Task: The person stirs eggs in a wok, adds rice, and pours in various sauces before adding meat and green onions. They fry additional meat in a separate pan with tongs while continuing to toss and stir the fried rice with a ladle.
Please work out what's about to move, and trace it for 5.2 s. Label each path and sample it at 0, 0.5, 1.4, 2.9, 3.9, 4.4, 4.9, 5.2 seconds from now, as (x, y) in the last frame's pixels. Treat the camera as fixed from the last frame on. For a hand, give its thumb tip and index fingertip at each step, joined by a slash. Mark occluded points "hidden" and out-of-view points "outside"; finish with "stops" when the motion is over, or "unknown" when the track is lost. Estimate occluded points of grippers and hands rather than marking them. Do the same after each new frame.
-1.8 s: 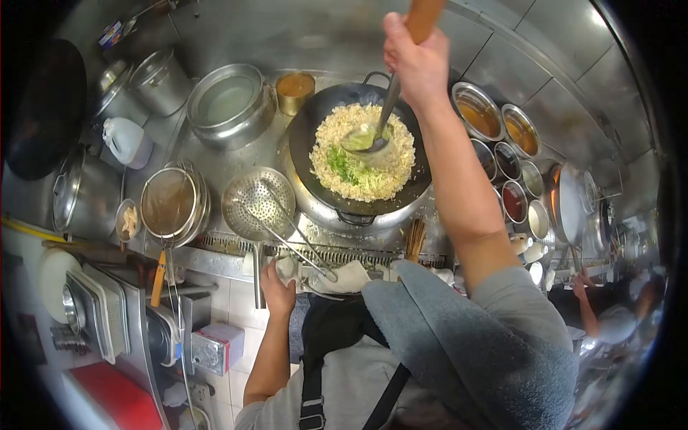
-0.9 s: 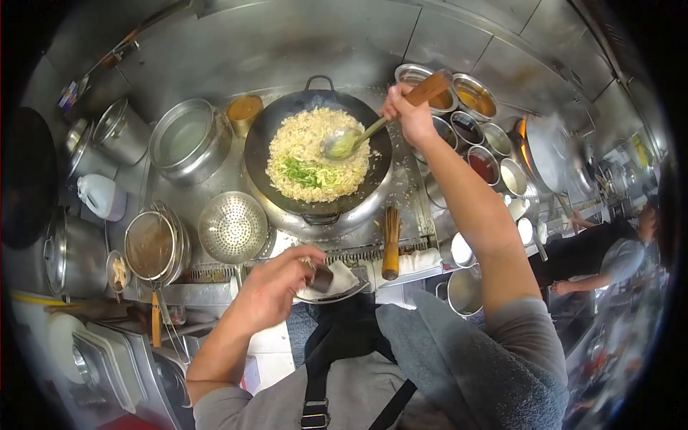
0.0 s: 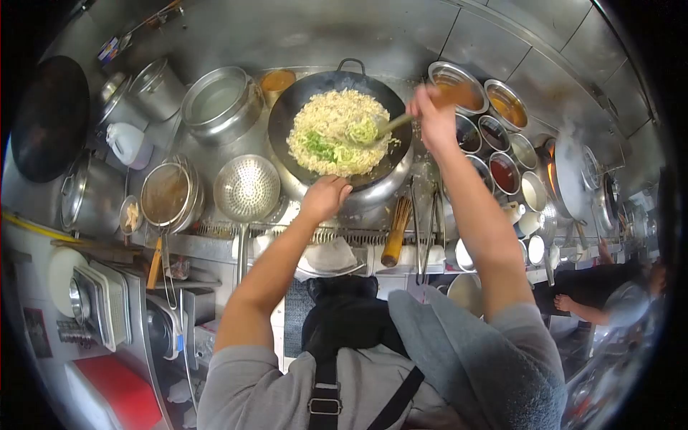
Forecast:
black wok: (340, 129) (331, 138) (311, 121) (318, 126) (309, 139) (311, 123) (324, 124) (326, 164)
metal ladle with wooden handle: (400, 120) (352, 100) (368, 176) (343, 141) (383, 196) (402, 130) (364, 176) (385, 162)
small white cloth: (257, 248) (257, 248) (270, 242) (317, 189) (301, 199) (313, 188) (324, 191) (306, 252)
left hand: (349, 185)/(344, 185) (344, 215)/(336, 213) (276, 253)/(260, 234) (327, 179)/(329, 181) (309, 188)/(311, 190) (323, 177)/(326, 181) (332, 180)/(334, 183) (313, 244)/(316, 240)
right hand: (417, 84)/(418, 99) (359, 29)/(366, 44) (403, 231)/(390, 213) (387, 196)/(370, 159) (436, 270)/(420, 230) (417, 183)/(415, 147) (415, 236)/(393, 198) (441, 234)/(419, 193)

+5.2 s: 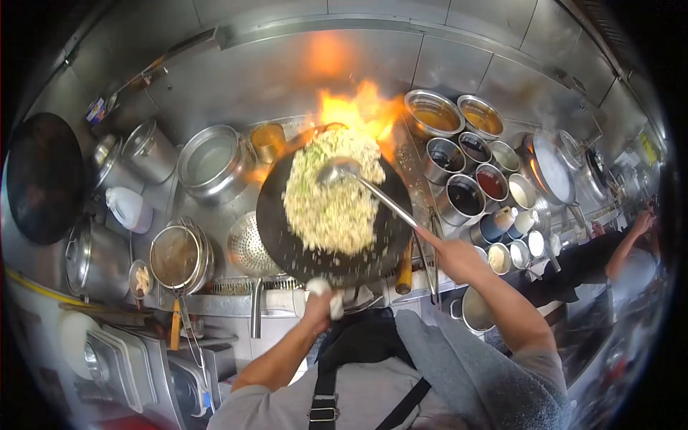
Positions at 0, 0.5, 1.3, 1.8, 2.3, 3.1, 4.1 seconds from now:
black wok: (334, 213) (339, 214) (343, 188) (336, 174) (344, 171) (344, 171) (333, 174)
metal ladle with wooden handle: (387, 202) (387, 222) (410, 243) (443, 88) (379, 164) (410, 192) (355, 210)
small white cloth: (327, 296) (329, 296) (339, 250) (333, 233) (290, 306) (302, 305) (334, 236)
left hand: (331, 287)/(334, 282) (335, 289)/(336, 283) (339, 236)/(345, 238) (334, 224)/(337, 224) (282, 296)/(287, 292) (304, 298)/(305, 293) (337, 222)/(341, 224)
right hand: (447, 254)/(422, 223) (445, 264)/(422, 238) (474, 285)/(456, 253) (469, 194)/(456, 158) (407, 205)/(395, 187) (448, 224)/(432, 211) (415, 248)/(388, 223)

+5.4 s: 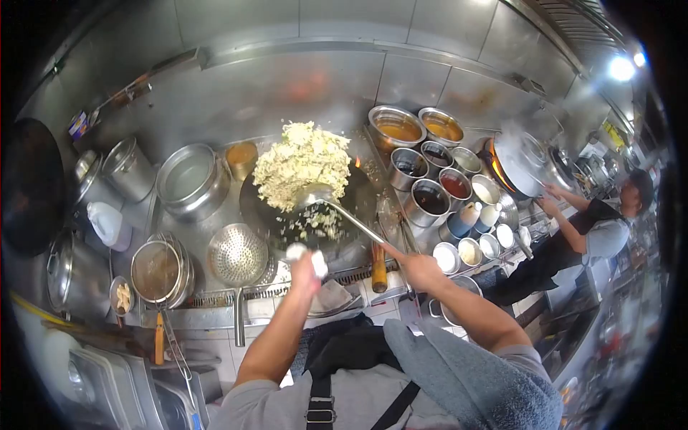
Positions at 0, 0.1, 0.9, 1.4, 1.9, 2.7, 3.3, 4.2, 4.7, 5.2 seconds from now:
black wok: (307, 204) (303, 191) (308, 186) (326, 209) (307, 193) (306, 187) (308, 186) (317, 212) (309, 207) (296, 194)
metal ladle with wooden handle: (361, 227) (374, 236) (341, 208) (383, 222) (375, 232) (340, 201) (326, 214) (357, 217) (356, 210) (378, 218)
small white cloth: (308, 259) (307, 240) (312, 239) (312, 268) (305, 242) (298, 281) (312, 239) (304, 287) (312, 277) (298, 264)
left hand: (311, 248)/(312, 247) (309, 229)/(312, 230) (315, 229)/(317, 230) (314, 254)/(318, 253) (304, 230)/(308, 233) (288, 267)/(301, 270) (315, 225)/(318, 228) (316, 288)/(317, 282) (316, 265)/(314, 259) (307, 262)/(297, 257)
right hand: (412, 265)/(388, 240) (431, 278)/(406, 252) (390, 240)/(366, 215) (451, 258)/(425, 232) (429, 274)/(406, 250) (384, 237)/(364, 210) (377, 247)/(349, 222) (414, 249)/(388, 230) (413, 246)/(389, 223) (382, 264)/(390, 230)

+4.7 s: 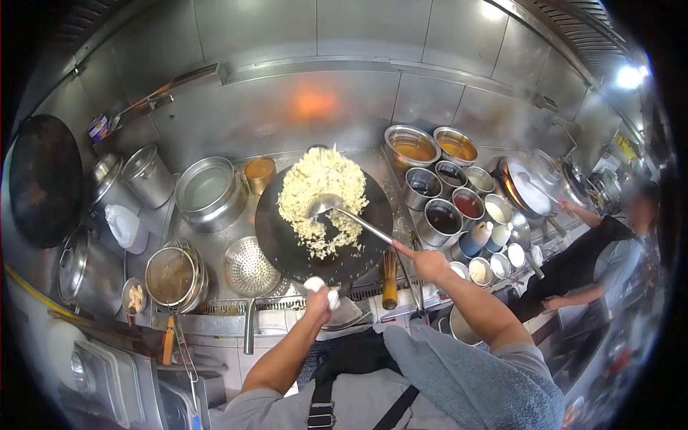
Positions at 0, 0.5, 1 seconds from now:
black wok: (324, 224) (311, 211) (353, 247)
metal ladle with wooden handle: (369, 228) (390, 236) (388, 297)
small white cloth: (324, 291) (311, 278) (327, 298)
left hand: (328, 280)/(327, 274) (319, 276)/(310, 271) (333, 289)/(336, 291)
right hand: (423, 265)/(400, 241) (392, 281)/(401, 248) (403, 311)/(394, 297)

